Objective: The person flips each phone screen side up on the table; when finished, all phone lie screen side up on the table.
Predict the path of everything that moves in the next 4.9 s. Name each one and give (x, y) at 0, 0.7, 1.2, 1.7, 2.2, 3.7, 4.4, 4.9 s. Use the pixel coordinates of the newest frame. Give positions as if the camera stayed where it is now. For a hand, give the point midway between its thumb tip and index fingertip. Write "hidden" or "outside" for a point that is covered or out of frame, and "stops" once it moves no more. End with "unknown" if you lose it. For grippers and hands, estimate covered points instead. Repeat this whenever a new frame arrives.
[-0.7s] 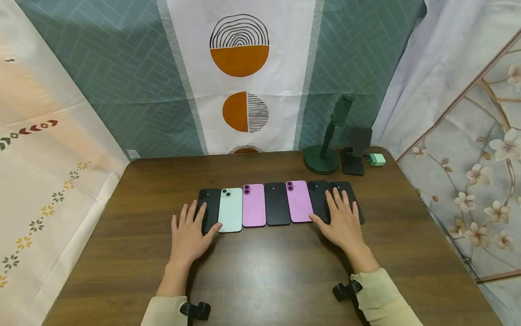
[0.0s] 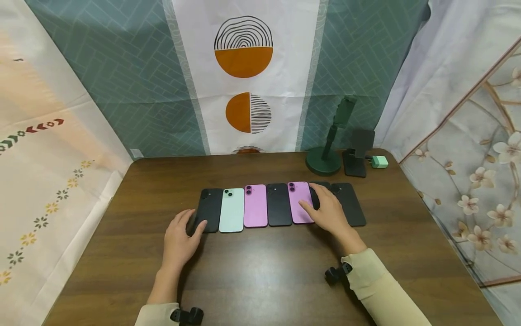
right hand: (302, 193) (261, 190) (239, 188) (225, 190) (216, 193) (214, 190) (212, 187) (208, 188)

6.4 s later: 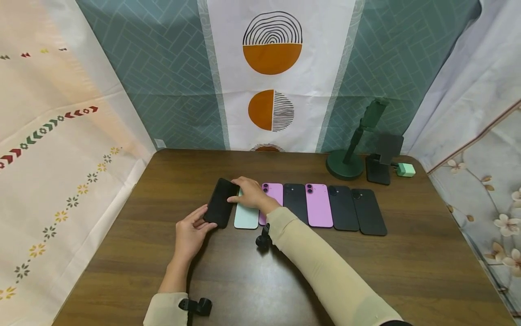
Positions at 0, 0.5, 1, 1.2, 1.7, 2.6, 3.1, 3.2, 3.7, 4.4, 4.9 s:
mint green phone: (247, 208) (247, 208) (247, 208) (247, 208) (247, 208) (247, 208) (248, 206) (248, 206) (248, 203) (249, 201) (246, 198)
left hand: (209, 217) (212, 219) (214, 220) (215, 220) (217, 217) (242, 222) (244, 222) (243, 221) (242, 218) (244, 218) (239, 210)
right hand: (226, 190) (227, 191) (230, 192) (231, 192) (246, 186) (254, 190) (256, 186) (257, 185) (254, 185) (252, 182) (249, 183)

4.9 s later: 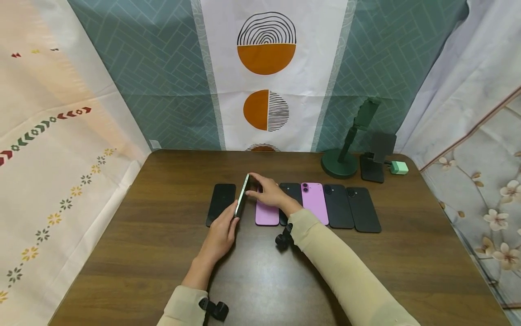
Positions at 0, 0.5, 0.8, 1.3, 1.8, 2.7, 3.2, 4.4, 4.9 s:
left hand: (235, 210) (232, 208) (231, 211) (233, 218) (234, 222) (252, 217) (265, 219) (266, 217) (263, 215)
right hand: (245, 183) (246, 183) (245, 184) (244, 187) (245, 188) (261, 182) (269, 185) (274, 184) (271, 181)

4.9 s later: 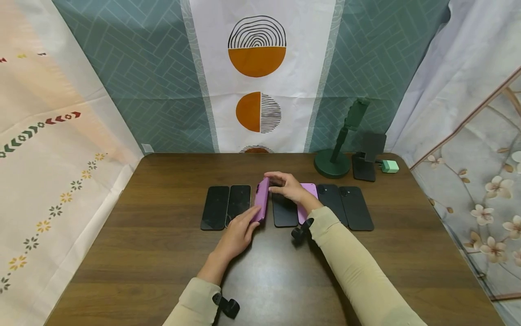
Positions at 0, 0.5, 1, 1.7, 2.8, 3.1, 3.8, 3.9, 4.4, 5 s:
left hand: (257, 216) (256, 212) (253, 213) (254, 220) (273, 217) (280, 218) (284, 220) (284, 220) (283, 218) (283, 214)
right hand: (264, 182) (259, 181) (259, 186) (260, 190) (279, 186) (284, 187) (287, 191) (286, 191) (291, 187) (290, 183)

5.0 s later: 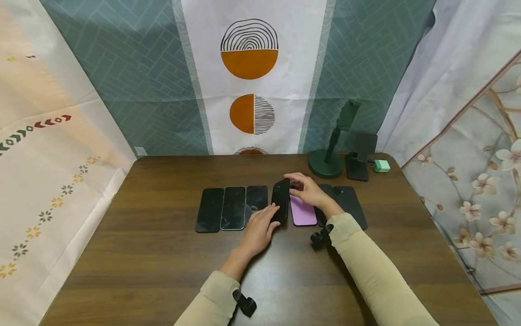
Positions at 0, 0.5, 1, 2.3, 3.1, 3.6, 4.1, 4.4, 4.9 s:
pink phone: (304, 206) (304, 206) (304, 206) (304, 206) (304, 206) (303, 202) (303, 202) (302, 202) (294, 197)
left hand: (277, 215) (276, 211) (274, 216) (294, 217) (300, 219) (300, 217) (301, 218) (300, 217) (293, 209)
right hand: (284, 184) (279, 184) (275, 190) (300, 185) (305, 188) (309, 184) (305, 182) (305, 183) (293, 182)

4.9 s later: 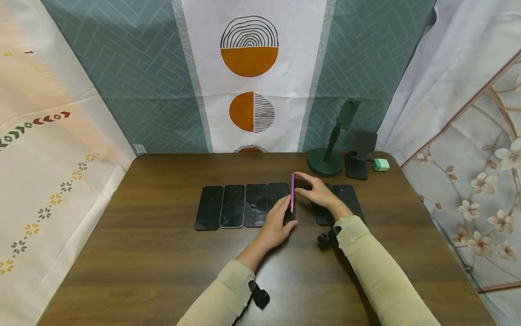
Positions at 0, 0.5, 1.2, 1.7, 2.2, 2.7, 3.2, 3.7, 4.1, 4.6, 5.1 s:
pink phone: (293, 196) (296, 201) (302, 204) stops
left hand: (292, 208) (292, 210) (296, 216) (299, 218) (304, 214) (317, 218) (321, 217) (321, 217) (322, 217) (323, 215) (322, 210)
right hand: (293, 180) (294, 186) (297, 190) (297, 190) (308, 184) (325, 188) (324, 192) (328, 186) (331, 185) (324, 183) (318, 184)

